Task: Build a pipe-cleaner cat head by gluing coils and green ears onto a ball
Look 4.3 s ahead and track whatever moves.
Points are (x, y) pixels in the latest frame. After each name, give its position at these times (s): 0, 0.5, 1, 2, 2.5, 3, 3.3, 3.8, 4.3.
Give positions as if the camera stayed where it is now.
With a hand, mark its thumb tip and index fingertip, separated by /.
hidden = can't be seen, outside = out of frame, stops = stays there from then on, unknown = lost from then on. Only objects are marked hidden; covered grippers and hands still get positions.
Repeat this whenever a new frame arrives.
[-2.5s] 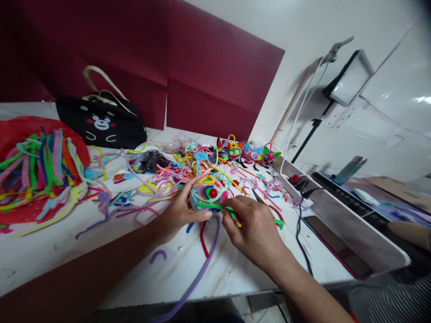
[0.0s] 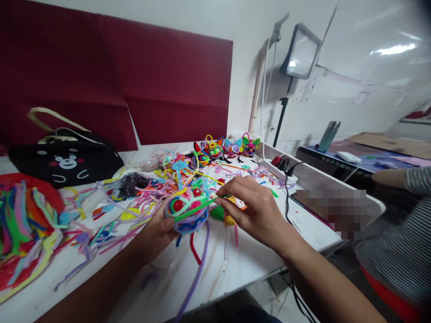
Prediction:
long green pipe cleaner: (213, 201) (211, 201) (213, 204) (217, 216) (217, 216) (217, 218) (216, 216) (252, 209) (250, 216)
left hand: (175, 216)/(184, 193) (174, 220)/(184, 194) (175, 219)/(183, 193) (184, 220)/(184, 194) (186, 219)/(181, 193) (187, 219)/(180, 192) (188, 217)/(178, 193) (191, 216)/(172, 193) (188, 213)/(169, 192)
right hand: (217, 200)/(217, 202) (218, 197)/(218, 200) (221, 201)/(221, 202) (204, 212)/(205, 214) (204, 210)/(204, 216) (205, 210)/(207, 219) (204, 207)/(207, 219) (204, 206)/(203, 218) (203, 204)/(200, 212)

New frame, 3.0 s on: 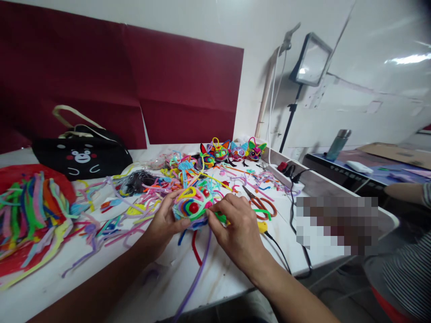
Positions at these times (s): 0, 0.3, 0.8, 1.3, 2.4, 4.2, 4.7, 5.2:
long green pipe cleaner: (221, 218) (219, 216) (257, 211) (255, 219) (172, 261) hidden hidden hidden
orange-handled scissors: (258, 203) (258, 203) (258, 203) (258, 203) (258, 203) (239, 236) (218, 231) (220, 229)
left hand: (191, 217)/(185, 191) (192, 216)/(183, 191) (195, 215)/(178, 191) (192, 212)/(175, 190) (177, 209)/(188, 202) unknown
right hand: (209, 210)/(211, 219) (208, 207)/(211, 219) (209, 205)/(207, 217) (207, 204)/(204, 211) (253, 225)/(242, 219) (240, 240)/(234, 219) (219, 234)/(220, 214) (223, 234)/(224, 215)

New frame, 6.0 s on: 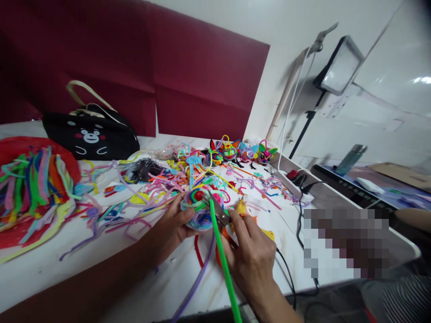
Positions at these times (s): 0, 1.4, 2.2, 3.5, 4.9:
colorful pipe-cleaner cat head ball: (201, 206) (197, 201) (202, 205) (208, 206) (207, 213)
long green pipe cleaner: (224, 260) (266, 219) (274, 230) stops
orange-handled scissors: (224, 228) (258, 200) (271, 210) stops
left hand: (197, 208)/(195, 193) (188, 199)/(191, 182) (196, 215)/(197, 190) (201, 219)/(198, 190) (194, 232)/(209, 196)
right hand: (224, 229)/(228, 212) (255, 200)/(255, 198) (232, 223)/(237, 211) (211, 216)/(223, 203) (212, 220)/(227, 207)

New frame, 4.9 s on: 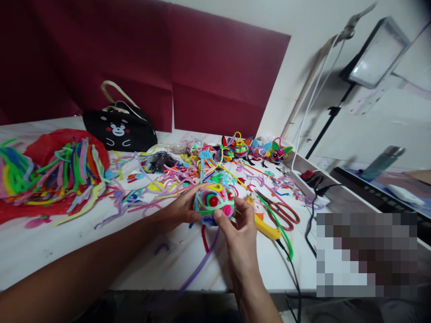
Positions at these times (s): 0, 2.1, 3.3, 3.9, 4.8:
colorful pipe-cleaner cat head ball: (214, 203) (203, 196) (205, 193) stops
yellow hot glue gun: (261, 223) (247, 213) (274, 193) (282, 184) hidden
pink pipe cleaner: (246, 237) (246, 237) (290, 208) (297, 201) hidden
left hand: (201, 217)/(217, 187) (194, 199)/(205, 186) (198, 190)/(203, 186) (199, 188)/(204, 186) (201, 194)/(205, 177)
right hand: (218, 209)/(234, 199) (264, 227)/(253, 212) (262, 205)/(257, 202) (272, 197)/(270, 198) unknown

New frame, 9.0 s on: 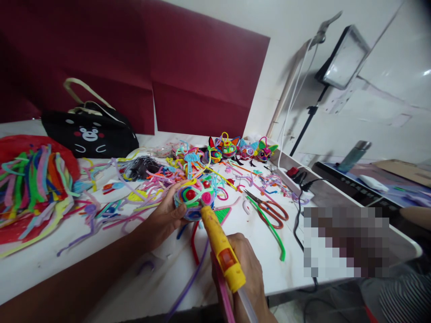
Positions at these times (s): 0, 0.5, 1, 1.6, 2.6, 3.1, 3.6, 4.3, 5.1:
yellow hot glue gun: (223, 249) (224, 248) (224, 248) (217, 252) (221, 248) (219, 250) (214, 255) (219, 251) (253, 225)
pink pipe cleaner: (226, 295) (226, 295) (226, 295) (219, 298) (222, 295) (220, 296) (214, 302) (219, 300) (256, 282)
left hand: (188, 203)/(189, 181) (187, 203)/(190, 181) (187, 201)/(191, 181) (188, 201)/(192, 182) (187, 201)/(191, 183) (187, 201)/(192, 184) (188, 203)/(192, 181) (190, 201)/(190, 177) (188, 194)/(190, 179)
right hand: (223, 253)/(218, 259) (222, 252)/(219, 256) (224, 251)/(219, 257) (222, 259)/(214, 265) (224, 256)/(218, 260) (222, 256)/(216, 265) (217, 259)/(211, 266) (218, 258)/(215, 264) (259, 236)/(254, 221)

